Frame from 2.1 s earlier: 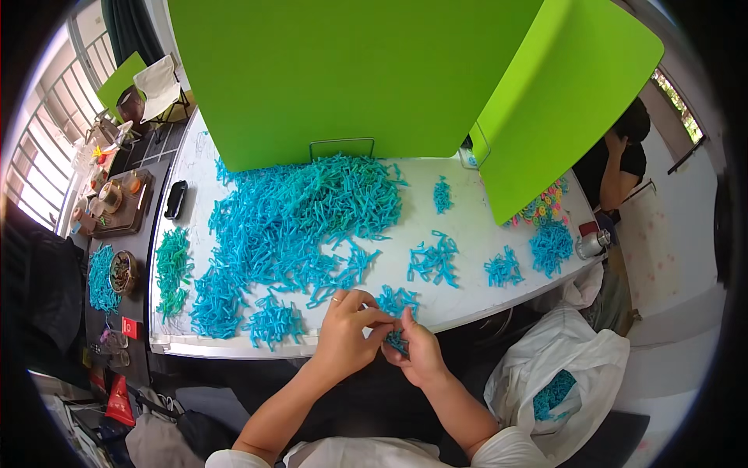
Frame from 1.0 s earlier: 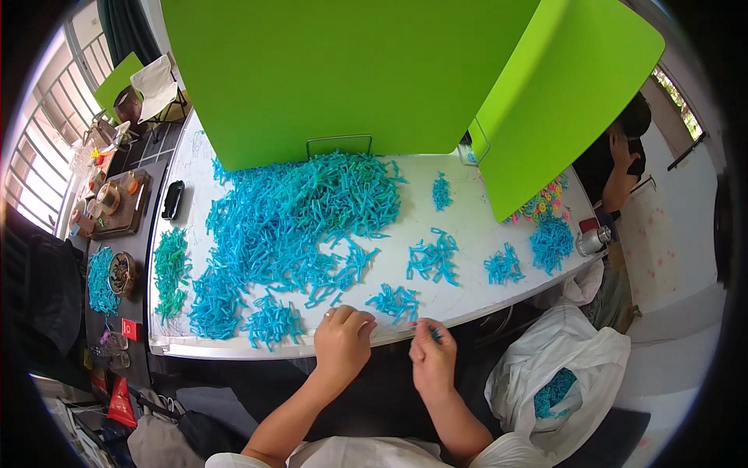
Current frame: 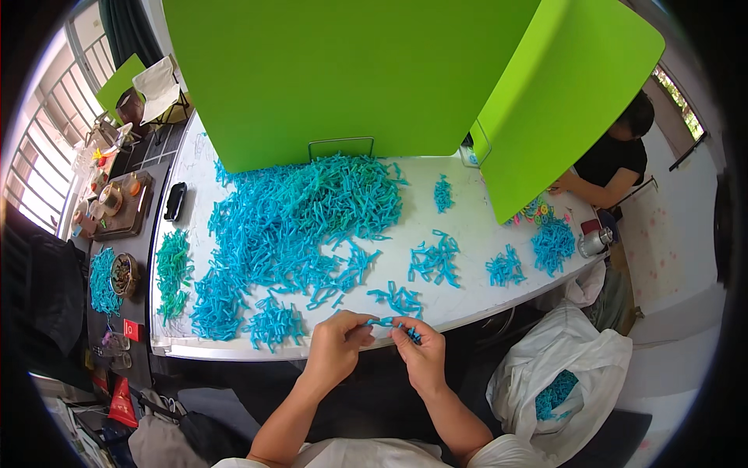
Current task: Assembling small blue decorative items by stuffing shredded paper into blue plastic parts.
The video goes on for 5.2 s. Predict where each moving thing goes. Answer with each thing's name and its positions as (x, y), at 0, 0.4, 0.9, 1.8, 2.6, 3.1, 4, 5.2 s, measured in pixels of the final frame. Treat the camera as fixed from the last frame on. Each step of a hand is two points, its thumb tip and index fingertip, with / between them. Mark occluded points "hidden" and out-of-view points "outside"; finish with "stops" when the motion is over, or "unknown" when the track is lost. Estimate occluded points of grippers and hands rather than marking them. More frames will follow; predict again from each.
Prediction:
handful of small blue plastic parts: (413, 335) (420, 330) (407, 338) (407, 337) (415, 329) (420, 324) (385, 354) (411, 332)
small tied bundle of blue loops: (383, 322) (373, 341) (373, 351) (376, 356) (509, 254) hidden hidden hidden
left hand: (370, 329)/(371, 322) (360, 330)/(362, 326) (370, 335)/(369, 333) (372, 341)/(370, 343) (387, 353)/(389, 338) (393, 342)/(391, 335) (373, 353)/(366, 331) (360, 327)/(364, 322)
right hand: (397, 330)/(395, 322) (398, 328)/(397, 317) (388, 342)/(390, 333) (383, 350)/(385, 342) (513, 262)/(513, 262) (443, 297)/(415, 300) (387, 330)/(374, 334) (390, 330)/(389, 323)

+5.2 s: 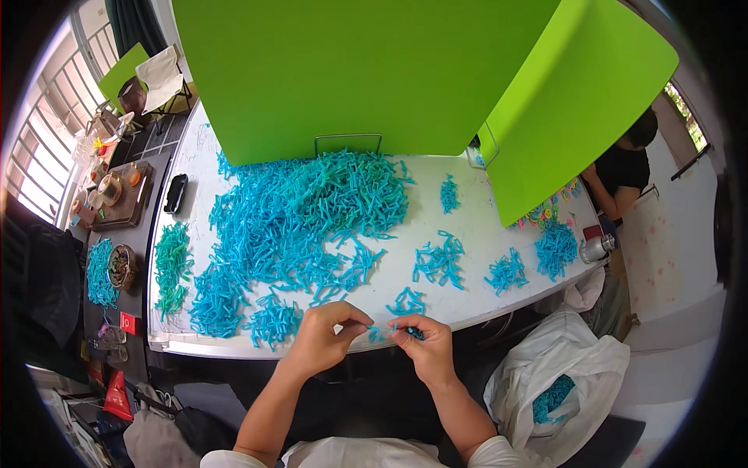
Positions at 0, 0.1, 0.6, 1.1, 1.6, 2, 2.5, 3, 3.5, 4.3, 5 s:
handful of small blue plastic parts: (415, 333) (410, 336) (404, 339) (408, 343) (473, 308) (440, 321) (396, 335) (394, 345) (427, 340) (431, 328) (413, 345)
small tied bundle of blue loops: (376, 335) (374, 343) (371, 352) (377, 359) (456, 309) (444, 303) stops
small tied bundle of blue loops: hidden hidden hidden hidden hidden hidden hidden hidden hidden (399, 323) (384, 360)
left hand: (363, 328)/(367, 322) (363, 329)/(366, 325) (370, 337)/(370, 336) (378, 344)/(379, 342) (396, 302)/(391, 301) (394, 302)/(389, 299) (384, 346)/(383, 337) (373, 343)/(371, 337) (390, 313)/(388, 309) (374, 324)/(379, 315) (379, 346)/(380, 347)
right hand: (394, 331)/(393, 324) (386, 336)/(386, 328) (384, 343)/(384, 333) (391, 346)/(393, 341) (458, 300)/(459, 295) (466, 288)/(454, 293) (412, 311)/(390, 310) (405, 321)/(389, 324) (412, 338)/(404, 329) (417, 328)/(416, 321) (397, 348)/(395, 341)

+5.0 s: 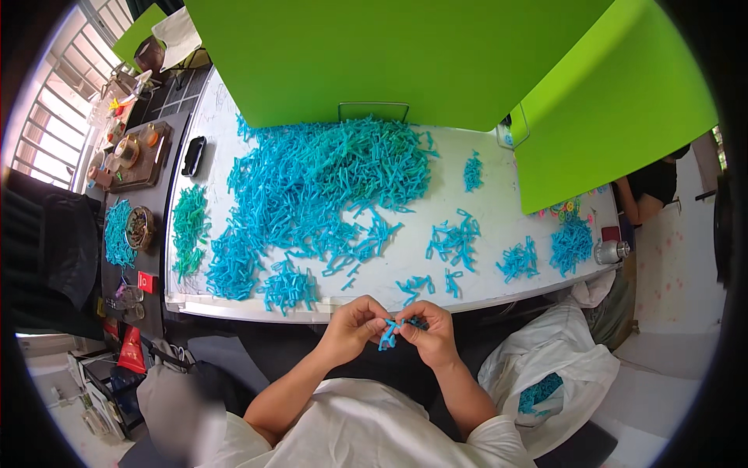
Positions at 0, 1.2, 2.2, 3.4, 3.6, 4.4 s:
handful of small blue plastic parts: (417, 324) (486, 321) (408, 327) (442, 316) (448, 314) (435, 324)
small tied bundle of blue loops: (388, 335) (459, 286) hidden hidden hidden hidden
left hand: (385, 320)/(385, 321) (450, 284)/(454, 276) (403, 300)/(401, 300) (411, 294)/(407, 288) (409, 293)/(407, 291) (403, 316)/(405, 315)
right hand: (401, 326)/(401, 318) (492, 296)/(484, 292) (421, 307)/(405, 306) (442, 310)/(442, 306) (439, 309)/(440, 305) (418, 329)/(421, 320)

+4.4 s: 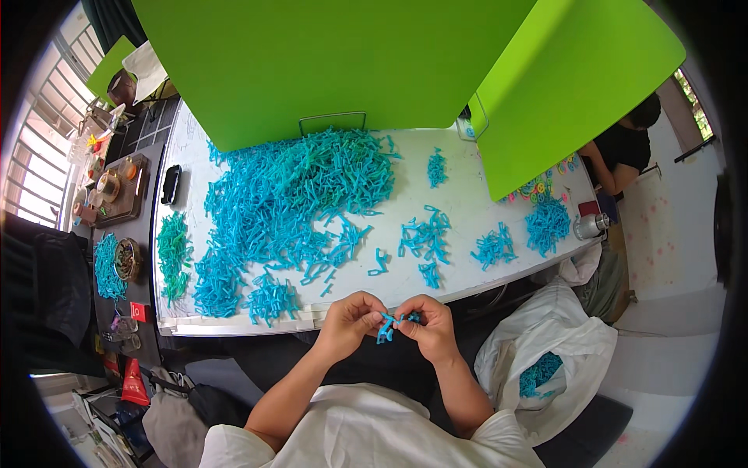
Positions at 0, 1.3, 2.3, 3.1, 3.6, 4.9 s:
handful of small blue plastic parts: (414, 317) (436, 306) (409, 309) (424, 309) (418, 318) (444, 313)
small tied bundle of blue loops: hidden hidden (388, 305) (388, 299) (388, 328) (406, 283)
left hand: (382, 313)/(384, 312) (406, 288)/(407, 277) (382, 297)/(381, 297) (373, 296)/(374, 288) (383, 313)/(383, 311) (397, 288)/(397, 284)
right hand: (398, 324)/(399, 315) (460, 286)/(431, 285) (399, 308)/(393, 303) (404, 306)/(405, 294) (400, 320)/(398, 312) (440, 291)/(429, 291)

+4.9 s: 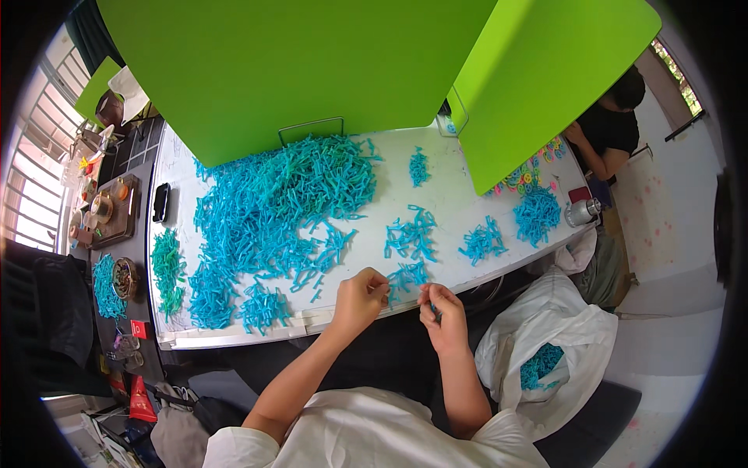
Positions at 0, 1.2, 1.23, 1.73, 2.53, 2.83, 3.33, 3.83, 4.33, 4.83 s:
handful of small blue plastic parts: (435, 311) hidden hidden (438, 302) (411, 317) (410, 317) (421, 307) (406, 319) (413, 314) (420, 309)
small tied bundle of blue loops: hidden hidden hidden hidden (381, 333) (383, 336) (386, 282) hidden hidden hidden
left hand: (386, 289)/(386, 286) (387, 256)/(376, 255) (388, 253)/(377, 252) (385, 284)/(384, 272) (382, 316)/(380, 314) (384, 319)/(383, 320) (382, 287)/(381, 280) (394, 308)/(399, 300) (399, 293)/(397, 287) (399, 249)/(405, 249)
right hand: (428, 290)/(418, 290) (419, 291)/(417, 290) (420, 290)/(419, 289) (422, 297)/(424, 293) (395, 323)/(394, 316) (391, 334)/(391, 326) (442, 279)/(409, 282) (429, 284)/(388, 287) (408, 303)/(403, 297) (424, 298)/(420, 294)

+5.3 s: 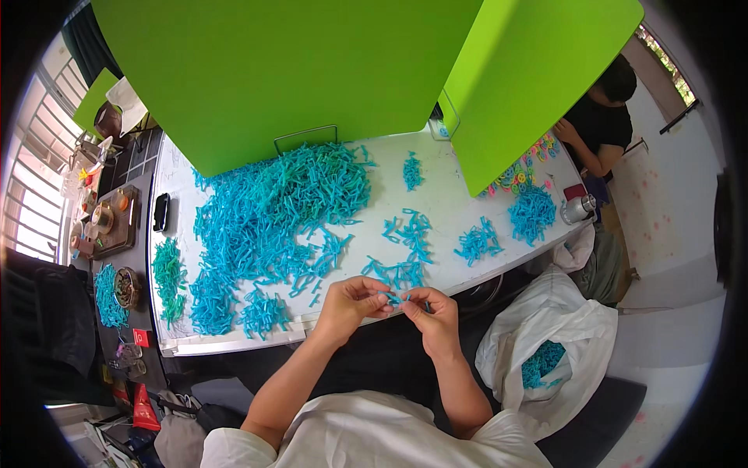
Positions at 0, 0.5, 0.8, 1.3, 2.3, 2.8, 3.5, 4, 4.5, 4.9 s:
handful of small blue plastic parts: (424, 305) (422, 311) (418, 313) (412, 322) (407, 320) hidden hidden hidden hidden hidden
small tied bundle of blue loops: (394, 298) (390, 313) (383, 325) (378, 332) hidden hidden hidden hidden hidden hidden
small tied bundle of blue loops: hidden hidden hidden hidden hidden hidden hidden (374, 283) (347, 300) (345, 319)
left hand: (383, 297)/(387, 289) (379, 304)/(381, 302) (383, 309)/(383, 309) (381, 316)/(381, 316) (395, 311)/(399, 304) (400, 296)/(402, 293) (419, 264)/(415, 258) (350, 289)/(354, 281) (336, 286)/(337, 285) (348, 299)/(349, 300)
right hand: (404, 304)/(406, 297) (396, 313)/(396, 304) (395, 318)/(395, 309) (389, 324)/(394, 320) (430, 286)/(395, 280) (409, 307)/(407, 305) (436, 294)/(436, 289) (399, 300)/(400, 288) (366, 293)/(365, 282) (360, 305)/(357, 294)

